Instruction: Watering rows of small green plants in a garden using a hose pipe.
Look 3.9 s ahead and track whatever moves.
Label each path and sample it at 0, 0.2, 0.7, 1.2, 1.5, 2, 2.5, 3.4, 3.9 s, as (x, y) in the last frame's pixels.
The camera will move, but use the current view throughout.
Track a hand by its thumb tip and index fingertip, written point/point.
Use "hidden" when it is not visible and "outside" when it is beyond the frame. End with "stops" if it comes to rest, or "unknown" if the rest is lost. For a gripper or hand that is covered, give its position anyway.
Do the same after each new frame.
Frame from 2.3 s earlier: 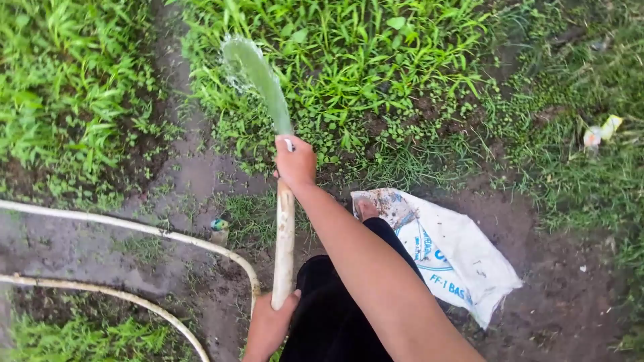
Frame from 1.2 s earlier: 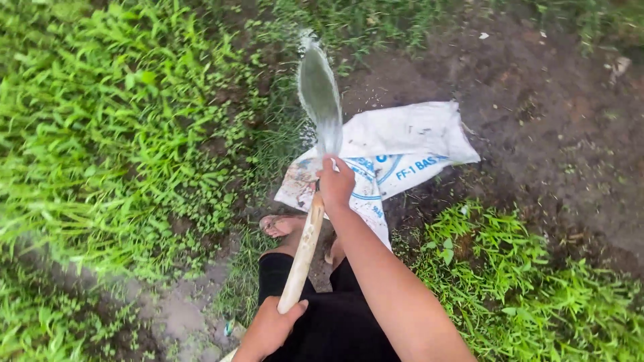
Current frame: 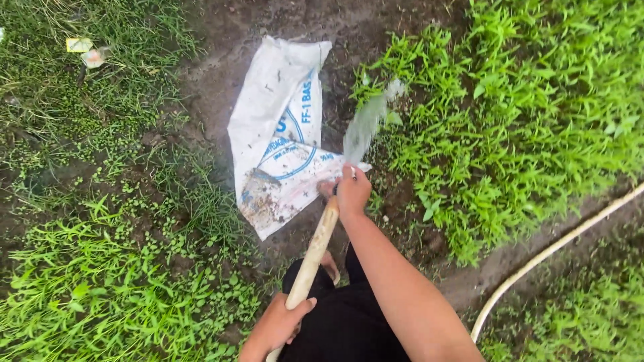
cream-colored hose pipe: (315, 251) (312, 282) (331, 301) (400, 317) (407, 323) (418, 327) (406, 330) (471, 353) (455, 320)
left hand: (315, 301)/(296, 317) (311, 332)/(291, 355) (332, 353)/outside outside outside outside outside outside outside
right hand: (348, 165)/(342, 167) (344, 194)/(338, 192) (360, 211)/(354, 208) (431, 237)/(422, 231) (423, 235)/(416, 230) (436, 248)/(430, 243) (419, 241)/(412, 234) (497, 316)/(484, 314) (483, 241)/(473, 237)

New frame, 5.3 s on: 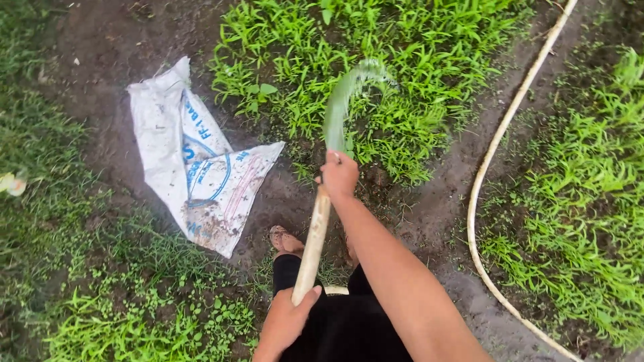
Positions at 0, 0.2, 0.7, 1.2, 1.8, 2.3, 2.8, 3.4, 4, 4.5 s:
cream-colored hose pipe: (313, 247) (291, 245) (338, 245) (363, 253) (300, 244) (352, 241) (368, 251) (318, 235) (380, 253) (344, 246)
left hand: (319, 289)/(308, 311) (304, 287)/(290, 312) (336, 286)/(321, 305) (355, 291)/(335, 308) (311, 285)/(297, 308) (348, 280)/(331, 297) (358, 288)/(334, 297) (325, 272)/(307, 290) (368, 289)/(342, 296) (346, 283)/(323, 298)
right hand: (329, 156)/(330, 153) (294, 145)/(286, 152) (371, 162)/(363, 164) (407, 182)/(396, 181) (307, 140)/(300, 140) (394, 157)/(390, 154) (427, 179)/(413, 182) (340, 137)/(338, 132) (443, 187)/(427, 189) (378, 156)/(374, 154)

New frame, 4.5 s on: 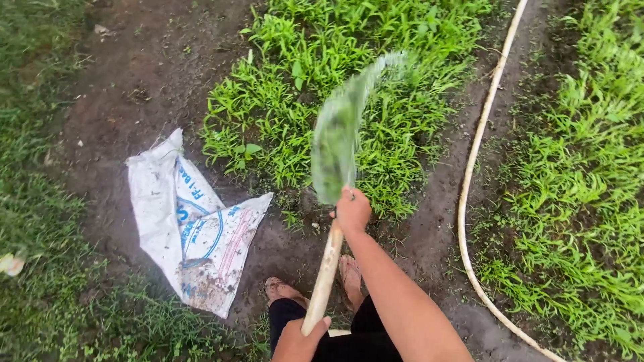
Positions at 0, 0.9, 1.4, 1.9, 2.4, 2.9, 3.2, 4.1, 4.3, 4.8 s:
cream-colored hose pipe: (325, 280) (365, 289) (334, 281) (321, 277) (368, 289) (339, 280) (322, 278) (361, 283) (343, 278) (344, 279)
left hand: (331, 317)/(310, 335) (359, 327)/(334, 341) (339, 320)/(326, 340) (327, 319)/(309, 340) (360, 328)/(338, 344) (342, 322)/(326, 341) (329, 321)/(314, 343) (358, 324)/(337, 343) (345, 321)/(327, 340) (345, 321)/(330, 341)
right hand: (346, 192)/(343, 190) (415, 217)/(400, 228) (359, 192)/(352, 193) (339, 184)/(331, 185) (417, 215)/(405, 221) (367, 192)/(360, 192) (338, 185)/(330, 186) (404, 205)/(397, 205) (371, 192)/(367, 190) (375, 191)/(367, 193)

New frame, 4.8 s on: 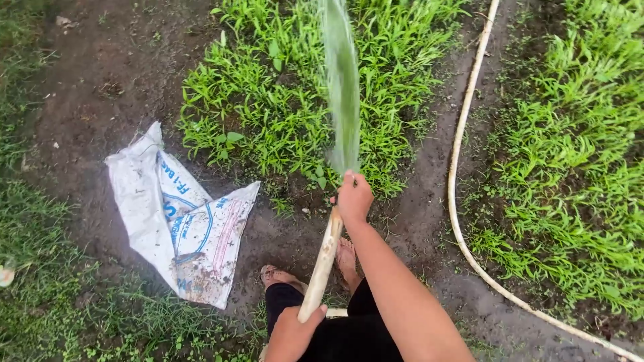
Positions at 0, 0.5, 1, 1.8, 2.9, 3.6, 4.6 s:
cream-colored hose pipe: (323, 266) (351, 275) (307, 268) (349, 277) (328, 270) (346, 273) (323, 250)
left hand: (326, 308)/(312, 329) (347, 313)/(328, 332) (316, 309)/(300, 331) (345, 317)/(327, 336) (331, 311)/(315, 335) (343, 313)/(323, 334) (327, 285)/(307, 309)
right hand: (350, 174)/(342, 177) (398, 195)/(388, 199) (321, 173)/(314, 171) (393, 199)/(381, 204) (355, 186)/(350, 183) (381, 193)/(370, 198) (350, 165)/(347, 161)

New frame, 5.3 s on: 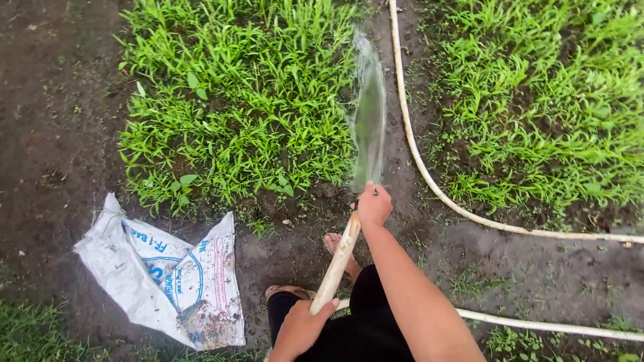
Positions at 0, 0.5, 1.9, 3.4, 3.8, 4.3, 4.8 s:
cream-colored hose pipe: (338, 263) (305, 262) (299, 232) (320, 255) (293, 262) (253, 282) (297, 263)
left hand: (339, 300)/(317, 322) (314, 299)/(299, 326) (303, 266)/(289, 292) (320, 291)/(303, 318) (302, 297)/(289, 328) (270, 312)/(267, 345) (304, 299)/(289, 328)
right hand: (372, 185)/(362, 194) (317, 170)/(313, 172) (317, 146)/(310, 160) (343, 174)/(334, 184) (297, 172)/(292, 184) (229, 191)/(227, 191) (301, 176)/(297, 179)

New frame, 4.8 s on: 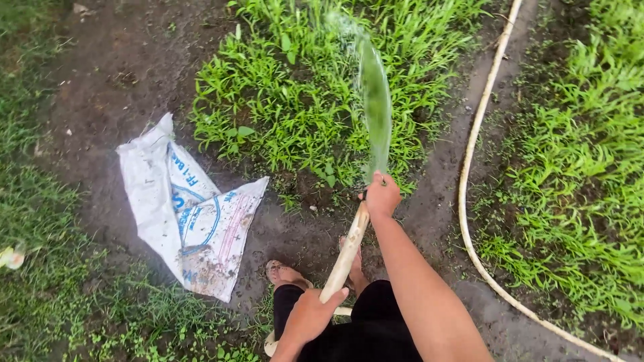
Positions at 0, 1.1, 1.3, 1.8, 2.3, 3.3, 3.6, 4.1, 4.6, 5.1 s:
cream-colored hose pipe: (347, 253) (299, 255) (302, 255) (357, 260) (345, 258) (352, 260) (371, 269) (338, 257) (281, 265) (335, 265)
left hand: (347, 290)/(325, 311) (310, 292)/(297, 319) (313, 291)/(296, 319) (355, 295)/(332, 314) (346, 295)/(326, 317) (353, 297)/(333, 317) (368, 304)/(341, 320) (340, 293)/(318, 318) (292, 301)/(284, 332) (336, 299)/(324, 328)
right hand: (379, 175)/(372, 176) (299, 163)/(302, 159) (307, 164)/(304, 163) (395, 185)/(391, 187) (372, 178)/(369, 178) (382, 181)/(372, 187) (410, 202)/(396, 205) (360, 176)/(351, 175) (274, 172)/(269, 173) (356, 182)/(347, 189)

